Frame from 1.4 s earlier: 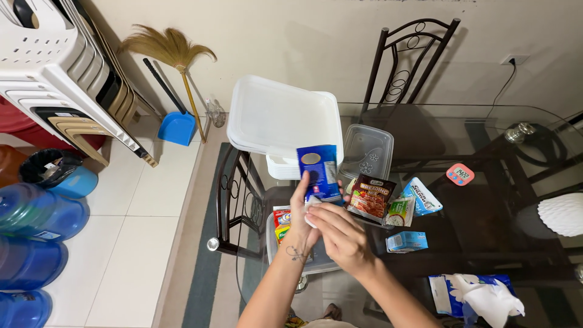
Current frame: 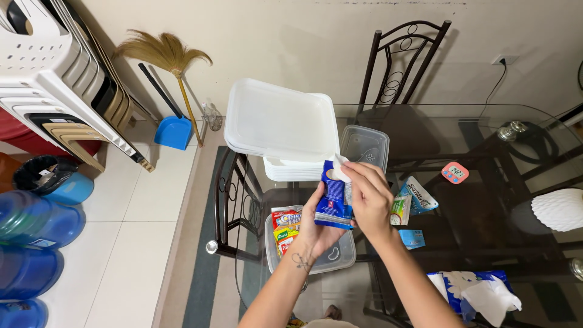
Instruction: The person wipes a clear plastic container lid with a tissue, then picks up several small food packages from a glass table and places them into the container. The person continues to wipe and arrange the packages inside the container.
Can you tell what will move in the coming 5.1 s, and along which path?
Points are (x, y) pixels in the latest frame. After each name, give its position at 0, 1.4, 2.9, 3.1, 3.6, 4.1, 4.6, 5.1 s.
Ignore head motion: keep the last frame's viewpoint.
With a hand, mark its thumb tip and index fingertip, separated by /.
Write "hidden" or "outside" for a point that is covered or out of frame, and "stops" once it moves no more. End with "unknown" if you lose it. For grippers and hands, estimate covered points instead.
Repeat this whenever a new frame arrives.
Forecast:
blue food pouch: (334, 195) (330, 175) (349, 192) (350, 191) (346, 198) (338, 192) (337, 190) (332, 197)
small crumpled white tissue: (341, 169) (328, 195) (370, 160) (377, 170) (344, 191) (355, 183) (346, 196) (337, 179)
left hand: (320, 181)/(347, 183) (320, 176)/(329, 177) (351, 216)/(347, 184) (337, 185)/(348, 182) (314, 177)/(342, 188) (318, 181)/(329, 170) (315, 183)/(325, 172) (330, 187)/(343, 182)
right hand: (354, 183)/(345, 172) (345, 207)/(335, 191) (386, 173)/(378, 162) (385, 183)/(381, 170) (350, 198)/(347, 183) (359, 195)/(353, 184) (353, 204)/(348, 195) (345, 188)/(341, 178)

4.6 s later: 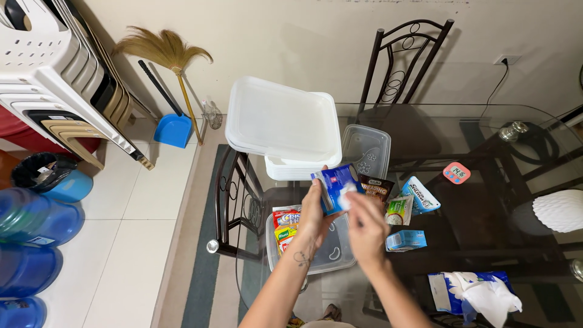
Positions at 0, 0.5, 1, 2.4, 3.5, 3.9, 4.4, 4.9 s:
blue food pouch: (337, 189) (333, 196) (343, 194) (323, 178) (313, 179) (324, 196) (329, 203) (327, 203)
small crumpled white tissue: (347, 195) (337, 178) hidden (357, 179) (340, 183) (327, 164) (319, 161) (314, 180)
left hand: (315, 181)/(326, 171) (330, 186)/(343, 180) (320, 174)/(336, 168) (269, 174)/(329, 169) (304, 166)/(333, 168) (299, 172)/(342, 183) (309, 175)/(345, 185) (302, 178)/(339, 192)
right hand: (353, 204)/(349, 194) (346, 187)/(342, 177) (368, 188)/(365, 177) (356, 188)/(359, 173) (345, 197)/(342, 185) (339, 185)/(329, 173) (333, 182)/(324, 170) (330, 200)/(318, 189)

